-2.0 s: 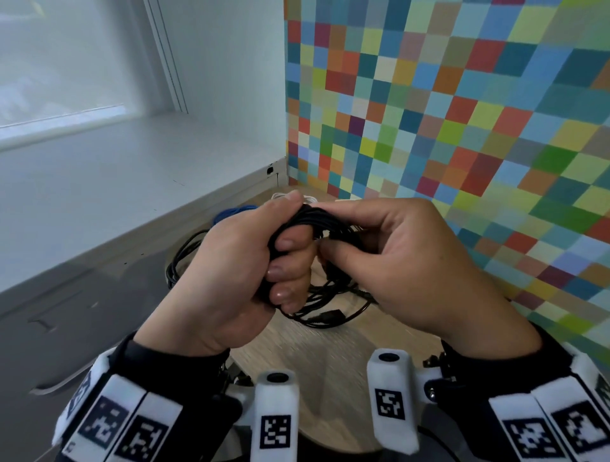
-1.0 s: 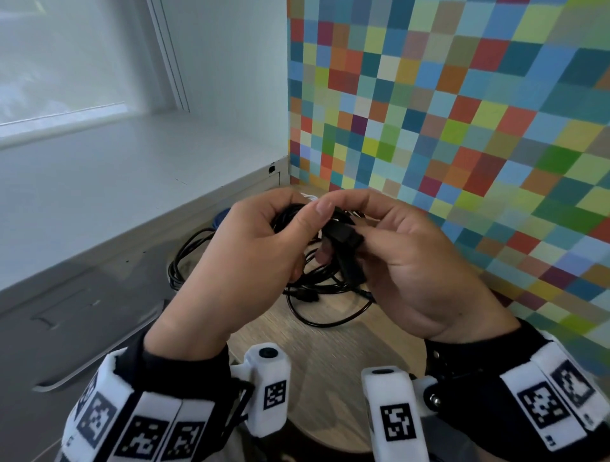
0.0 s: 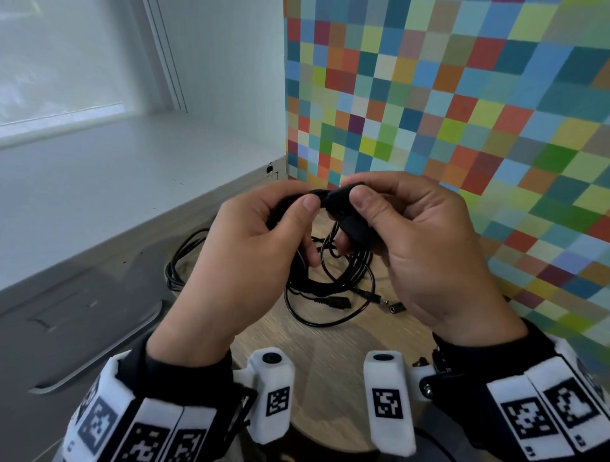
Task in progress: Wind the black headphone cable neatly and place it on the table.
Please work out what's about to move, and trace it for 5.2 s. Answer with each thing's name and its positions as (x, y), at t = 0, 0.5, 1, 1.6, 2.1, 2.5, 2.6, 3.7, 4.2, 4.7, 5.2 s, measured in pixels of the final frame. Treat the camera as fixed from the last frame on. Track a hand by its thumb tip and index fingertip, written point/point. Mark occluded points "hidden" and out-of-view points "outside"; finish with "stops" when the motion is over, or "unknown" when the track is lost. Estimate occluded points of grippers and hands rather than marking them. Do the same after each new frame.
black headphone cable with inline control: (324, 242) (329, 250) (307, 221) (272, 210) (305, 227) (310, 231) (308, 231) (305, 221) (316, 232) (330, 232) (330, 238)
left hand: (313, 195)/(336, 196) (332, 215)/(338, 209) (286, 174)/(287, 186) (247, 170)/(251, 171) (279, 185)/(287, 187) (287, 182)/(291, 182) (284, 179)/(290, 181) (275, 183)/(282, 186) (294, 189)/(300, 189) (318, 193)/(321, 188) (329, 202)/(330, 191)
right hand: (358, 196)/(346, 187) (356, 202)/(340, 199) (329, 267)/(296, 213) (354, 254)/(337, 248) (365, 193)/(348, 180) (338, 221)/(320, 213) (337, 222)/(319, 198) (407, 181)/(399, 161) (325, 230)/(322, 218) (326, 226)/(359, 203) (331, 227)/(355, 212)

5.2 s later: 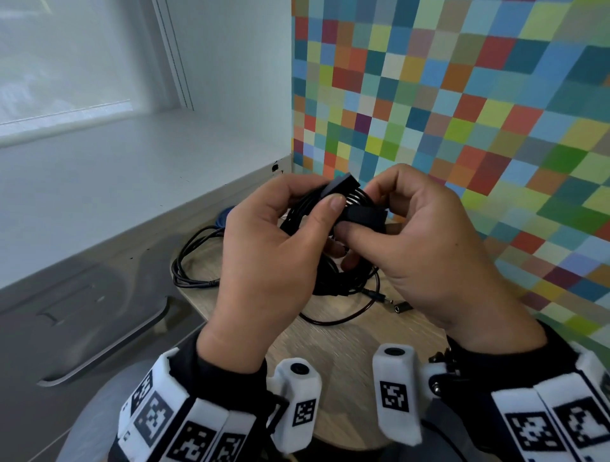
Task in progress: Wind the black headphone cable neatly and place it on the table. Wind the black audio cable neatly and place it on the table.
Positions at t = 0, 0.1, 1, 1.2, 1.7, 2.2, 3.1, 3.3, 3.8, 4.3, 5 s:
black headphone cable with inline control: (335, 236) (343, 238) (317, 232) (321, 235) (319, 231) (226, 233) (272, 342) stops
black audio cable with barrel plugs: (347, 297) (347, 297) (347, 297) (347, 297) (347, 297) (347, 297) (347, 297) (347, 297) (377, 260) (558, 184) (416, 282)
left hand: (337, 200)/(338, 189) (343, 206)/(348, 191) (309, 202)/(311, 190) (306, 205)/(313, 193) (291, 211)/(301, 197) (218, 219)/(217, 216) (252, 284)/(247, 274) (277, 239)/(271, 243) (343, 267)/(335, 267) (355, 257)/(346, 245) (346, 256)/(332, 203)
right hand: (338, 225)/(363, 210) (347, 222)/(370, 212) (348, 229)/(335, 192) (337, 235)/(336, 194) (359, 214)/(355, 198) (280, 221)/(269, 207) (317, 292)/(298, 279) (365, 250)/(371, 251) (392, 202)/(381, 208) (545, 89)/(526, 82) (414, 205)/(399, 205)

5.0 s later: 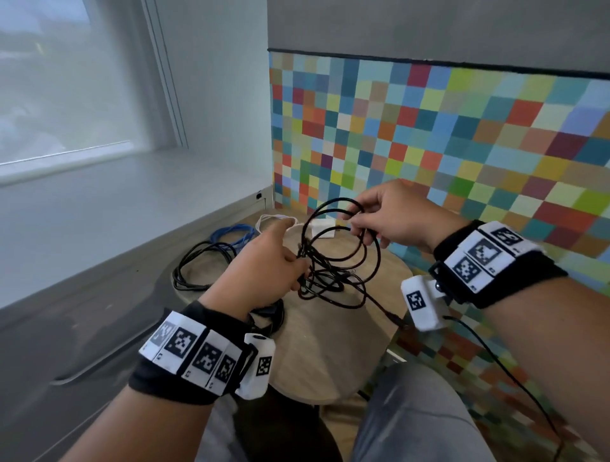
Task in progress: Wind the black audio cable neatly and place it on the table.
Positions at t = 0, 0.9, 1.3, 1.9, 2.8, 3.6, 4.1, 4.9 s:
black audio cable with barrel plugs: (335, 259) (361, 266) (341, 289) (340, 288) (348, 324) (370, 310) (347, 306) (378, 354)
left hand: (308, 258)/(299, 221) (322, 236)/(335, 222) (314, 268)/(317, 266) (328, 292)/(312, 255) (314, 323)/(345, 319) (314, 262)/(325, 266) (263, 248)/(283, 254) (358, 308)/(380, 305)
right hand: (356, 220)/(346, 221) (404, 234)/(392, 229) (392, 249)/(379, 256) (493, 279)/(475, 270) (364, 313)/(373, 316) (435, 267)/(432, 277) (517, 242)/(513, 240) (393, 297)/(373, 290)

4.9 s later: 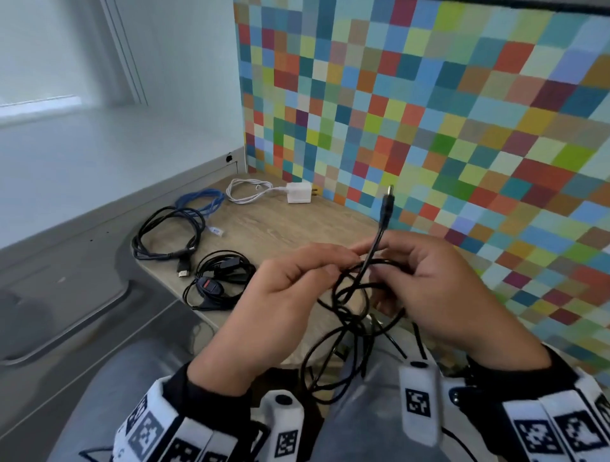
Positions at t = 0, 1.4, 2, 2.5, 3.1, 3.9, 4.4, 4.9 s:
black audio cable with barrel plugs: (353, 316) (360, 313) (355, 272) (368, 340) (371, 336) (397, 317) (355, 274) (375, 278)
left hand: (331, 270)/(354, 266) (345, 290)/(353, 288) (271, 233)/(280, 247) (325, 247)/(321, 257) (348, 240)/(343, 247) (408, 288)/(392, 282) (257, 237)/(257, 231) (271, 215)/(287, 193)
right hand: (369, 258)/(348, 251) (423, 235)/(417, 231) (470, 218)/(465, 200) (376, 301)/(374, 284) (376, 303)/(370, 310) (425, 241)/(395, 242) (452, 226)/(448, 215) (488, 221)/(475, 211)

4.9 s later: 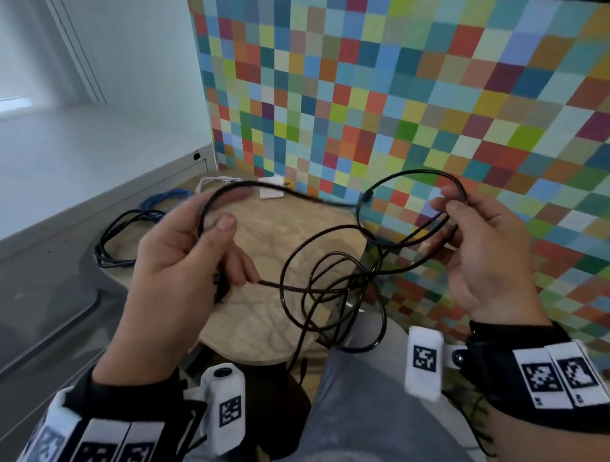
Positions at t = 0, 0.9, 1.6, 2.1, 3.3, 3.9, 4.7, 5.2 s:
black audio cable with barrel plugs: (343, 267) (365, 273) (330, 293) (287, 275) (287, 258) (320, 272) (301, 265) (306, 282)
left hand: (230, 211)/(244, 187) (313, 270)/(333, 267) (332, 273)/(333, 262) (248, 235)/(260, 231) (239, 233)/(251, 229) (255, 255)/(266, 258) (250, 263)/(265, 267) (294, 291)/(307, 305)
right hand: (450, 203)/(438, 194) (421, 186)/(409, 171) (343, 228)/(317, 221) (344, 278)/(343, 274) (358, 288)/(356, 276) (442, 206)/(420, 229) (418, 225)/(397, 244) (353, 292)/(344, 288)

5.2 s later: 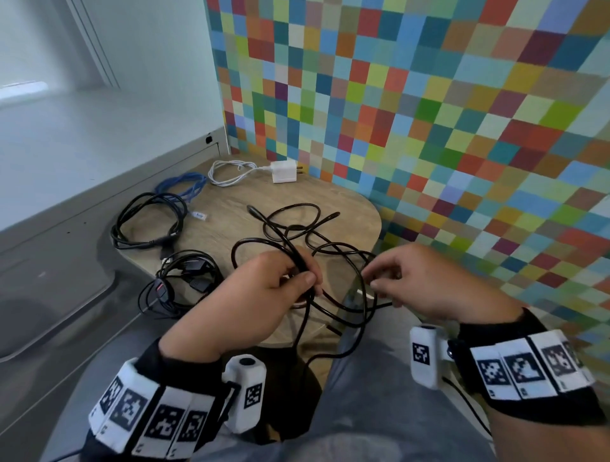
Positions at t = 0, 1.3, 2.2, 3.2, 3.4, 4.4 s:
black audio cable with barrel plugs: (319, 267) (359, 266) (330, 270) (309, 275) (326, 259) (325, 235)
left hand: (308, 276)/(321, 289) (303, 273)/(342, 287) (320, 262)/(304, 264) (250, 193)/(250, 218) (287, 234)/(284, 185) (295, 229)/(300, 203)
right hand: (367, 278)/(358, 274) (392, 235)/(379, 225) (359, 243)/(345, 187) (363, 207)/(357, 222) (399, 153)/(390, 161) (344, 233)/(339, 222)

